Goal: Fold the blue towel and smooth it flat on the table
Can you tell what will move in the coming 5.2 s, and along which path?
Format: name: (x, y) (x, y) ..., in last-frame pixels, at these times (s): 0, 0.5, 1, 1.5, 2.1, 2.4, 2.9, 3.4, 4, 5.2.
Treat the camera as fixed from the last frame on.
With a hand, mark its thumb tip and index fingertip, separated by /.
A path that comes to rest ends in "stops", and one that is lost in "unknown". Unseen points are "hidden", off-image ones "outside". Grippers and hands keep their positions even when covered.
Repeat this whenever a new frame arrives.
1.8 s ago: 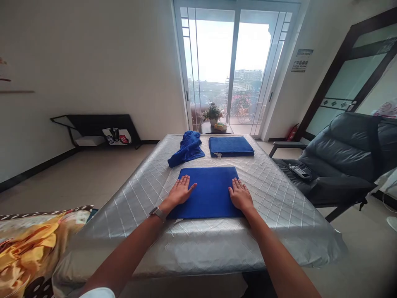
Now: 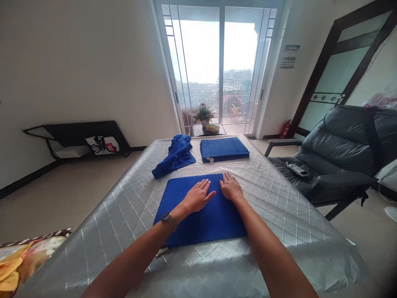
left hand: (214, 192)/(211, 182) (209, 183)/(204, 176) (185, 184)/(178, 178) (185, 184)/(178, 178) (184, 183)/(177, 177) (183, 184)/(177, 178) (228, 191)/(226, 183) (182, 192)/(175, 185) (181, 192)/(174, 185) (224, 219)/(219, 203)
right hand: (221, 181)/(224, 174) (221, 181)/(224, 173) (221, 181)/(224, 174) (223, 182)/(224, 173) (221, 196)/(224, 186) (221, 196)/(224, 186) (223, 197)/(224, 186) (221, 196)/(225, 186) (224, 196)/(224, 184) (225, 211)/(227, 198)

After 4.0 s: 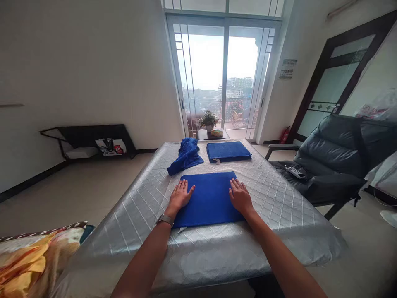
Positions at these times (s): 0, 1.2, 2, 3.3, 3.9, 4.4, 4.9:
left hand: (194, 186)/(186, 181) (231, 207)/(226, 196) (193, 213)/(184, 200) (213, 212)/(209, 199) (195, 216)/(186, 202) stops
right hand: (231, 189)/(230, 180) (232, 202)/(233, 192) (233, 208)/(234, 196) (233, 209)/(235, 197) (233, 209)/(235, 197) (233, 206)/(235, 196) (230, 196)/(234, 187)

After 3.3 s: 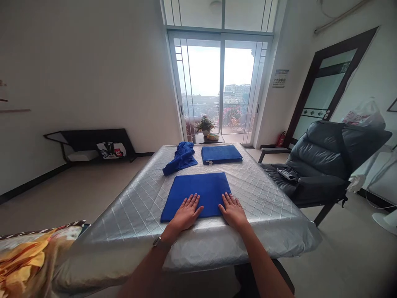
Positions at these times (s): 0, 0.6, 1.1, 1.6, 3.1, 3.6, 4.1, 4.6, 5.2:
left hand: (202, 208)/(200, 197) (185, 211)/(178, 200) (186, 212)/(177, 199) (186, 214)/(177, 200) (183, 194)/(177, 187) (184, 195)/(177, 188) (182, 195)/(176, 188) (207, 193)/(204, 184) (205, 178)/(200, 175)
right hand: (220, 205)/(223, 195) (220, 205)/(223, 195) (219, 202)/(223, 194) (218, 194)/(223, 186) (219, 194)/(223, 186) (217, 178)/(220, 174) stops

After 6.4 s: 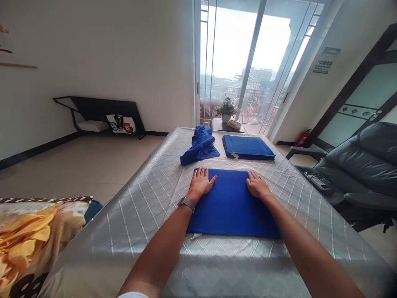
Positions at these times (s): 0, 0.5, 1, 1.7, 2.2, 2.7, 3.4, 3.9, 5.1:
left hand: (216, 176)/(207, 168) (217, 176)/(207, 168) (214, 175)/(205, 167) (238, 185)/(228, 176) (210, 189)/(198, 179) (210, 188)/(197, 179) (223, 209)/(213, 193) (208, 213)/(198, 196) (210, 221)/(199, 202)

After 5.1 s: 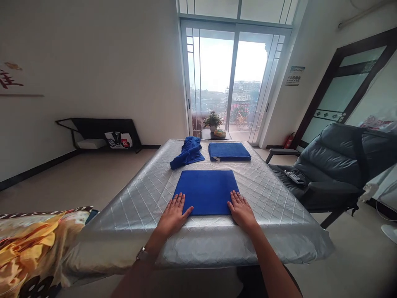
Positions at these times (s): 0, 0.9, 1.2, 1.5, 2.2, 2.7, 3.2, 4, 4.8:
left hand: (191, 207)/(184, 195) (194, 209)/(182, 195) (205, 204)/(197, 193) (232, 193)/(227, 185) (192, 190)/(185, 183) (192, 192)/(185, 183) (193, 191)/(187, 182) (206, 182)/(201, 176) (194, 180)/(186, 175)

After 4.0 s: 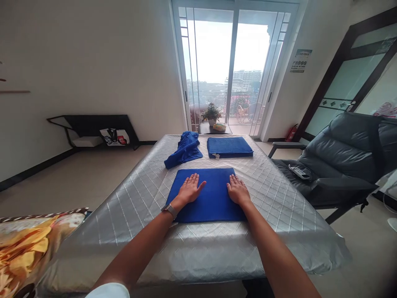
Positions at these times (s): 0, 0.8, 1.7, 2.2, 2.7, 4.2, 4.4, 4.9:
left hand: (204, 183)/(199, 175) (191, 180)/(182, 174) (213, 185)/(211, 177) (217, 173)/(210, 168) (192, 173)/(183, 169) (197, 173)/(189, 165) (228, 184)/(225, 175) (194, 186)/(186, 178)
right hand: (228, 184)/(231, 176) (226, 178)/(225, 170) (225, 174)/(228, 168) (225, 174)/(228, 168) (225, 174)/(228, 168) (226, 183)/(229, 176) stops

